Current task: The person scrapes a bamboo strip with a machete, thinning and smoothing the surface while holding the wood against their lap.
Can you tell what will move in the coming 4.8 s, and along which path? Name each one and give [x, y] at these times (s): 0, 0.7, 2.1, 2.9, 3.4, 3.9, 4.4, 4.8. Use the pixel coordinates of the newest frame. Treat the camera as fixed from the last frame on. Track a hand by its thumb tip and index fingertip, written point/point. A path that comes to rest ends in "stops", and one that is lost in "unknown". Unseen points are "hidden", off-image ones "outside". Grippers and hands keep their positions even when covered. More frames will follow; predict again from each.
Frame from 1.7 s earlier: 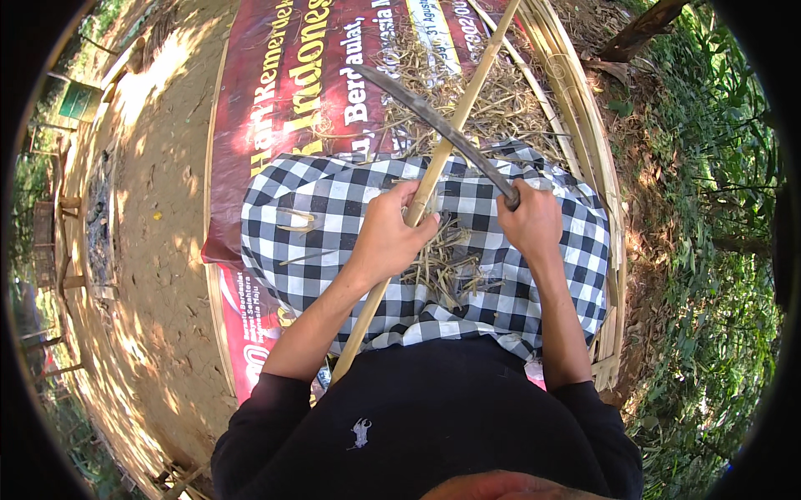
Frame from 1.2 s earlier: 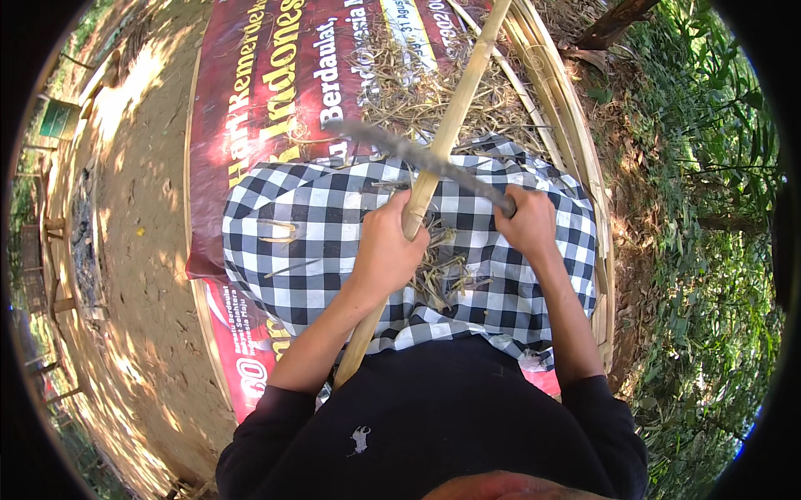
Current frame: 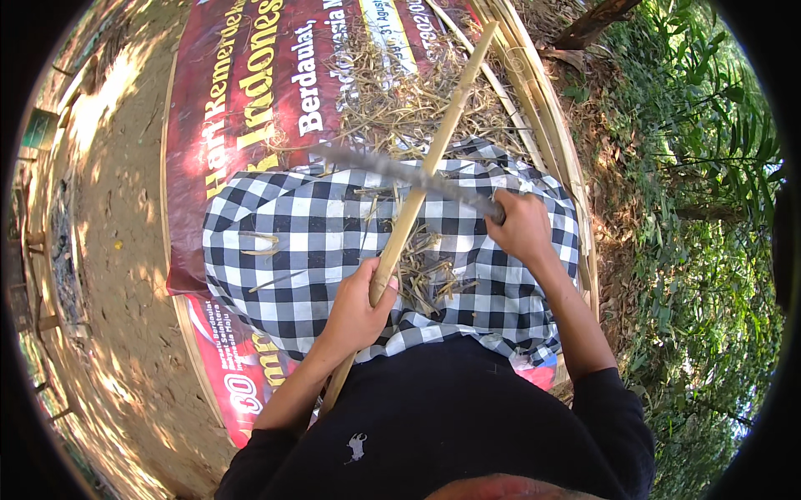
machete: [419, 179] [378, 219] [438, 154] [453, 131] [424, 176] [417, 190] [404, 255] [413, 238]
bamboo strip: [408, 215] [376, 197] [413, 216] [406, 218] [387, 200] [402, 216] [424, 232] [425, 226]
left hand: [397, 281]/[392, 274] [377, 227]/[386, 236] [392, 250]/[405, 278] [383, 247]/[397, 279] [365, 231]/[386, 260] [380, 252]/[395, 283] [393, 268]/[402, 302] [383, 281]/[392, 315]
right hand: [498, 205]/[507, 199] [465, 238]/[473, 229] [498, 199]/[511, 197] [511, 198]/[522, 194] [497, 216]/[508, 208] [493, 222]/[502, 215] [496, 227]/[501, 223] [514, 208]/[521, 205]

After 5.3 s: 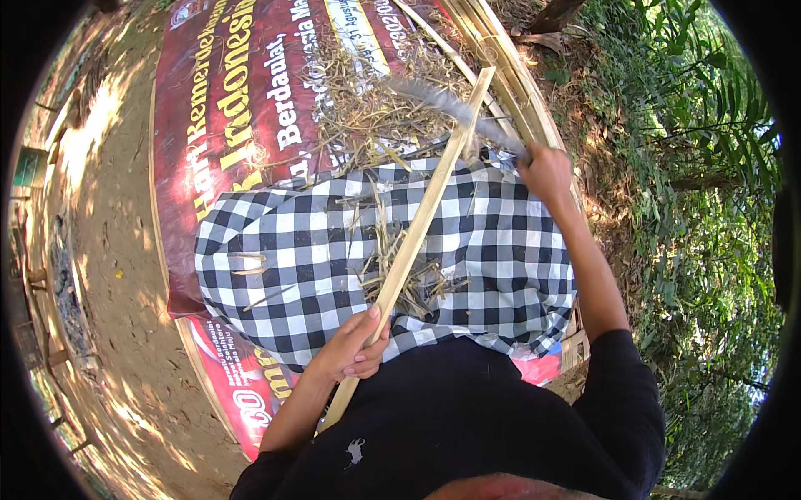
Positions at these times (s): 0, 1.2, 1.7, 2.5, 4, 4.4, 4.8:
machete: [466, 115] [510, 73] [387, 227] [429, 144] [447, 153] [490, 96] [486, 97]
bamboo strip: [411, 245] [374, 230] [392, 217] [393, 234] [418, 238] [419, 249] [415, 240]
left hand: [372, 302]/[384, 332] [348, 283]/[383, 300] [370, 273]/[385, 294] [378, 267]/[392, 290] [394, 298]/[401, 316] [396, 309]/[400, 325] [394, 301]/[398, 316]
right hand: [513, 167]/[524, 168] [527, 155]/[534, 163] [469, 222]/[479, 214] [490, 190]/[501, 186] [508, 186]/[519, 183] [536, 167]/[544, 171] [530, 164]/[540, 167]

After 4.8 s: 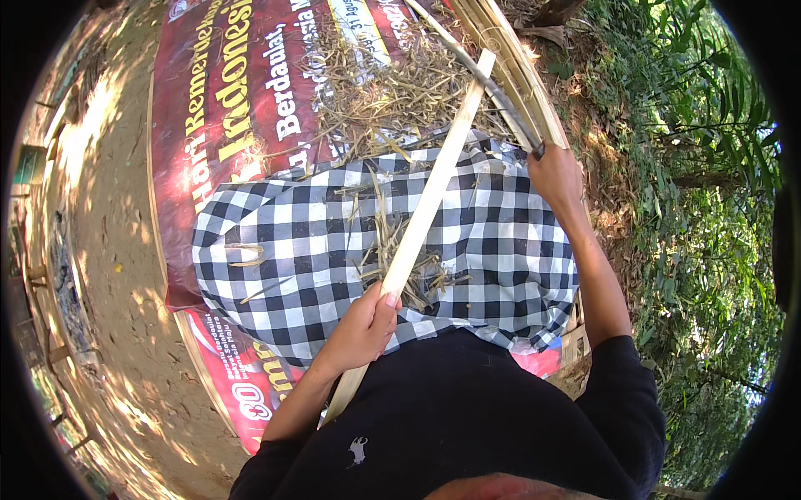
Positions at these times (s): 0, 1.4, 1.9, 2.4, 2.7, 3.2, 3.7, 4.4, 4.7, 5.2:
machete: [491, 87] [413, 168] [383, 232] [394, 195] [387, 242] [444, 142] [413, 164] [458, 108] [553, 74] [460, 101]
bamboo strip: [417, 232] [403, 214] [407, 211] [405, 221] [407, 223] [407, 238] [394, 223] [405, 239] [405, 241] [382, 215]
left hand: [395, 294]/[398, 310] [380, 258]/[398, 281] [391, 257]/[396, 272] [396, 264]/[386, 266] [400, 267]/[391, 267] [397, 281]/[387, 283] [388, 258]/[379, 262] [398, 272]/[388, 274] [389, 293]/[380, 295] [358, 265]/[372, 282]
right hand: [535, 157]/[544, 160] [477, 215]/[491, 212] [467, 236]/[480, 228] [487, 207]/[492, 200] [474, 226]/[485, 223] [509, 188]/[518, 191] [489, 211]/[498, 209] [520, 162]/[533, 164] [578, 127]/[584, 133] [518, 177]/[528, 181]

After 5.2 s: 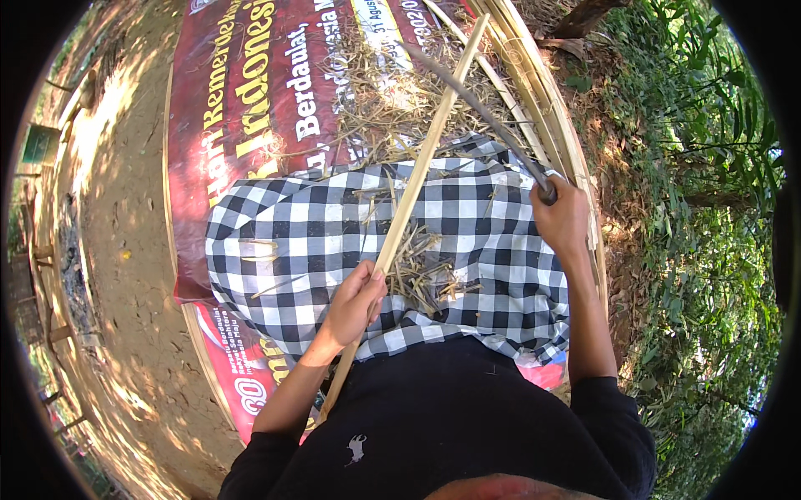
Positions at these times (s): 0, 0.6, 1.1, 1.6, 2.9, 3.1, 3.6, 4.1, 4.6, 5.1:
machete: [483, 111] [412, 202] [420, 156] [405, 240] [455, 237] [454, 155] [531, 114] [478, 146] [507, 127] [554, 129]
bamboo strip: [400, 219] [406, 209] [400, 213] [430, 226] [444, 238] [430, 240] [450, 252] [445, 246] [400, 205] [400, 208]
left hand: [374, 266]/[386, 284] [390, 249]/[393, 265] [392, 246]/[393, 264] [409, 271]/[402, 285] [413, 303]/[410, 310] [410, 294]/[409, 300] [415, 322]/[409, 324] [407, 324]/[403, 329] [374, 282]/[380, 293] [376, 259]/[378, 263]
right hand: [536, 191]/[545, 195] [495, 220]/[500, 209] [492, 204]/[502, 202] [488, 228]/[494, 217] [535, 209]/[543, 204] [520, 208]/[526, 198] [581, 165]/[583, 162] [542, 186]/[545, 182] [546, 194]/[551, 197] [565, 213]/[573, 233]

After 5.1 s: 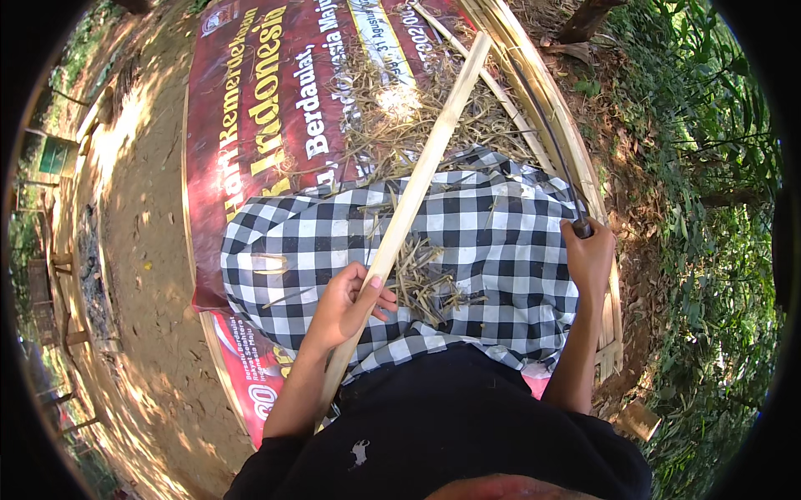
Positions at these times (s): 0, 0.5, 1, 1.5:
machete: [552, 135] [445, 172] [431, 190] [418, 201]
left hand: [377, 272]/[381, 276] [357, 267]/[391, 292] [353, 265]/[390, 282] [372, 193]/[406, 222]
right hand: [567, 221]/[577, 240] [500, 242]/[511, 255] [502, 246]/[513, 249] [506, 235]/[517, 237]

